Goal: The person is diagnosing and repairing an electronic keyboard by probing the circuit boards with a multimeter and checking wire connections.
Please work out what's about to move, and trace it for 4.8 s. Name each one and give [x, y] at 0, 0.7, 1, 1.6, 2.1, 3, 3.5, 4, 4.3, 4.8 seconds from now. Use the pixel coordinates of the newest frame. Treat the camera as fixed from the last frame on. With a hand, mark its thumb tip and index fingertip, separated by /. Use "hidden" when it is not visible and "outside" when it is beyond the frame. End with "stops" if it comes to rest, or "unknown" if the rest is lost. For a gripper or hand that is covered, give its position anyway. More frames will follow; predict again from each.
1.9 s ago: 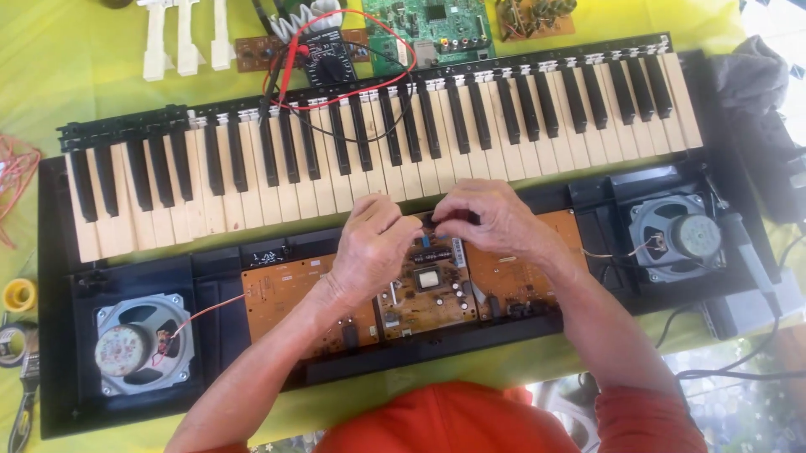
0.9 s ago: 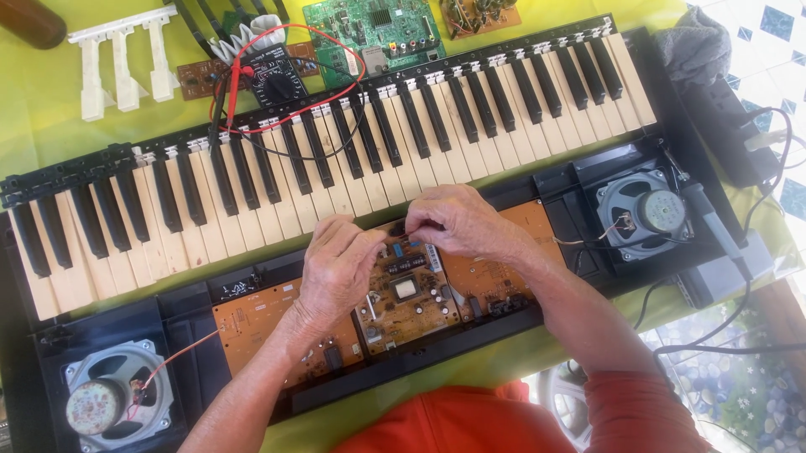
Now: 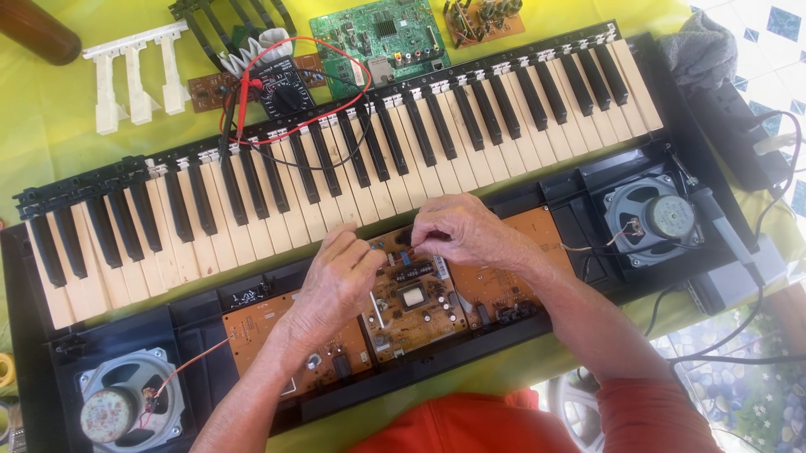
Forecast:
red multimeter probe with lead: [243, 101] [243, 101] [243, 101] [204, 52] [179, 54] [548, 263] [489, 242] [475, 223] stops
black multimeter probe with lead: [228, 113] [228, 113] hidden hidden hidden [464, 226] hidden hidden hidden [479, 211]
left hand: [377, 260]/[378, 264] [275, 170]/[260, 158] [260, 105]/[209, 85] [215, 63]/[213, 63] [179, 34]/[189, 11] [456, 379]/[446, 333] [372, 385]/[376, 369] [366, 372]/[366, 370] [374, 367]/[372, 368] [358, 369]/[369, 381]
right hand: [413, 247]/[421, 250] [427, 211]/[427, 209] [488, 157]/[481, 156] [471, 154]/[469, 154] [471, 163]/[465, 162] [480, 233]/[468, 225] [483, 218]/[476, 227] [457, 222]/[463, 213] [449, 209]/[465, 221] [443, 211]/[463, 222]

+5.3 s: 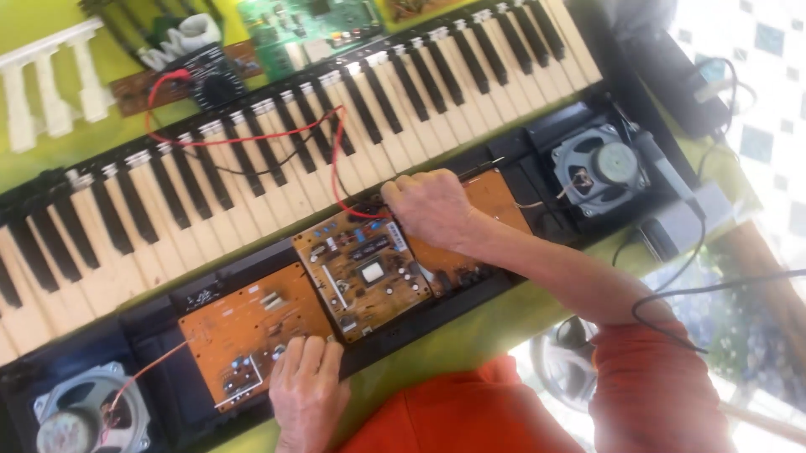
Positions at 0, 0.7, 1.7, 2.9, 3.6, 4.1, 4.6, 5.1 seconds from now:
red multimeter probe with lead: [426, 195] [363, 333] [397, 199] [261, 227] [228, 271] [177, 361] stops
black multimeter probe with lead: [422, 191] [347, 350] [139, 331] [82, 328] [105, 330] [26, 430] outside outside
left hand: [319, 353]/[333, 358] [340, 364]/[350, 336] [116, 339]/[129, 323] [126, 307]/[62, 307] [119, 321]/[116, 311] [25, 428]/[24, 416] outside outside
right hand: [409, 190]/[411, 208] [346, 369]/[334, 348] [383, 212]/[358, 214] [253, 208]/[259, 217] [234, 273]/[218, 275] [182, 369]/[163, 365] stops

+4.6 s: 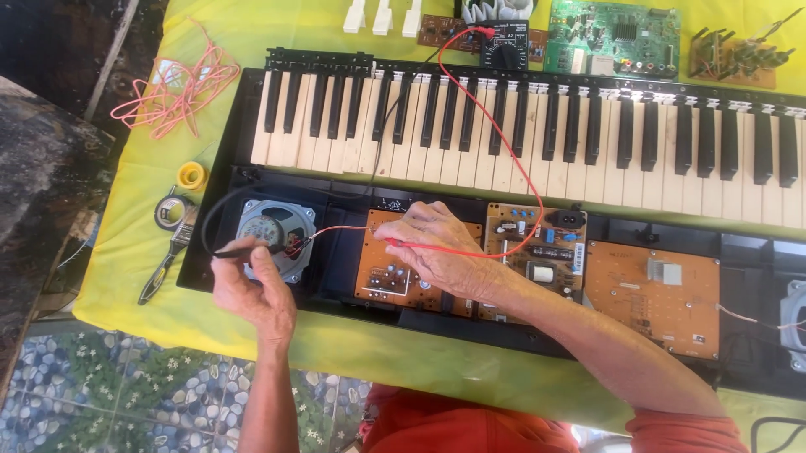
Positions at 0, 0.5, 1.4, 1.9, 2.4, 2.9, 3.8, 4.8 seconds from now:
black multimeter probe with lead: [246, 250] [259, 254] [262, 248] stops
left hand: [252, 247]/[250, 237] [269, 248]/[264, 242] stops

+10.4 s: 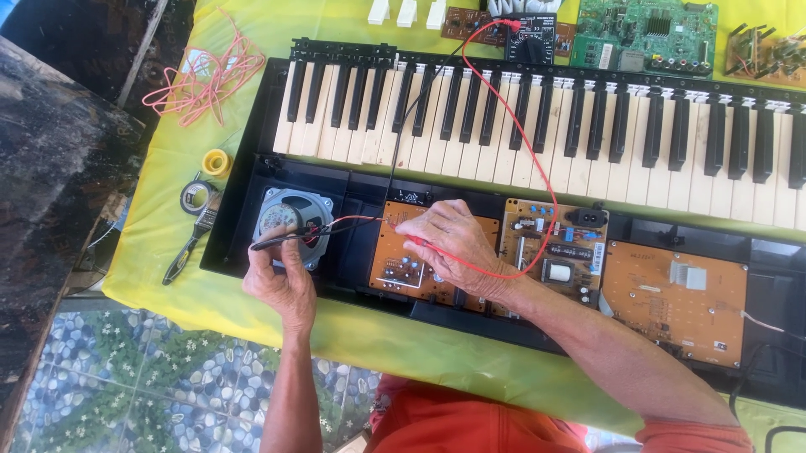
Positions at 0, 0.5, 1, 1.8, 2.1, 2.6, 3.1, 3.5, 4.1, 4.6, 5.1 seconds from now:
red multimeter probe with lead: [411, 238] [415, 240] [475, 209] [639, 205] [642, 201] [640, 205] [636, 204] [636, 207] [612, 206] [617, 207] [607, 212]
black multimeter probe with lead: [277, 240] [283, 236] [325, 230] [552, 194] [543, 196] [540, 203] [544, 211] [544, 210] [529, 211] [527, 215] [541, 217]
left hand: [287, 234]/[283, 230] [290, 229]/[284, 226] [336, 231]/[329, 222] [567, 206]/[567, 199] [558, 208]/[557, 202] [551, 215]/[552, 207] [553, 221]/[554, 212] [552, 220]/[553, 212] [539, 222]/[539, 216] [537, 225]/[540, 216] [555, 227]/[552, 220]
right hand: [402, 245]/[398, 232] [406, 248]/[404, 232] [462, 212]/[463, 201] [624, 205]/[629, 218] [623, 201]/[628, 212] [625, 194]/[628, 208] [619, 195]/[621, 210] [616, 197]/[621, 211] [599, 209]/[608, 217] [598, 209]/[615, 217] [586, 214]/[609, 216]

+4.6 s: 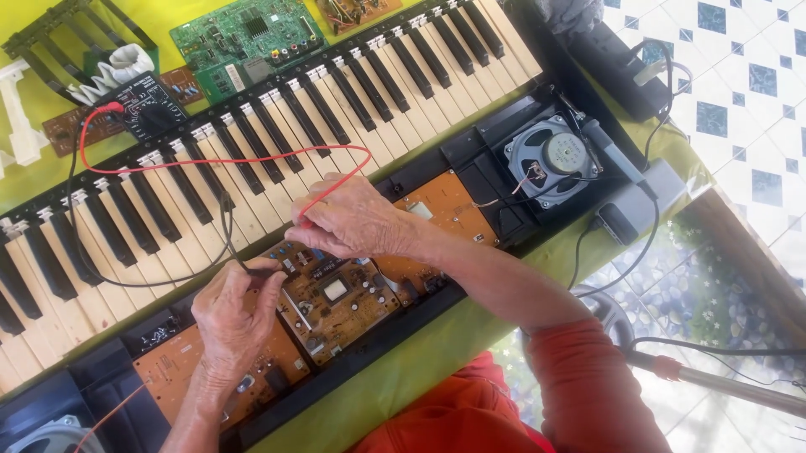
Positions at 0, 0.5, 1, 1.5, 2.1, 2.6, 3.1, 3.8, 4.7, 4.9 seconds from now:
red multimeter probe with lead: [301, 221] [297, 231] [297, 233] [300, 233] [302, 227] [299, 233] [304, 237] [302, 232] [313, 206] [316, 202]
black multimeter probe with lead: [258, 272] [257, 274] [261, 272] [266, 274] [270, 270] [274, 270] [265, 279] [262, 277] [260, 272] [245, 260]
left hand: [276, 271]/[270, 263] [278, 270]/[270, 268] [280, 273]/[273, 271] [280, 273]/[275, 266] [277, 274]/[273, 270] [281, 275]/[277, 272] [280, 275]/[272, 273] [277, 272]/[270, 268] [278, 275]/[270, 270] [262, 262]/[256, 256]
right hand: [287, 236]/[309, 228] [282, 247]/[302, 233] [279, 248]/[300, 239] [281, 239]/[304, 238] [287, 233]/[304, 234] [283, 240]/[303, 238] [284, 243]/[304, 241] [280, 236]/[302, 238] [292, 212]/[314, 217] [296, 201]/[311, 212]

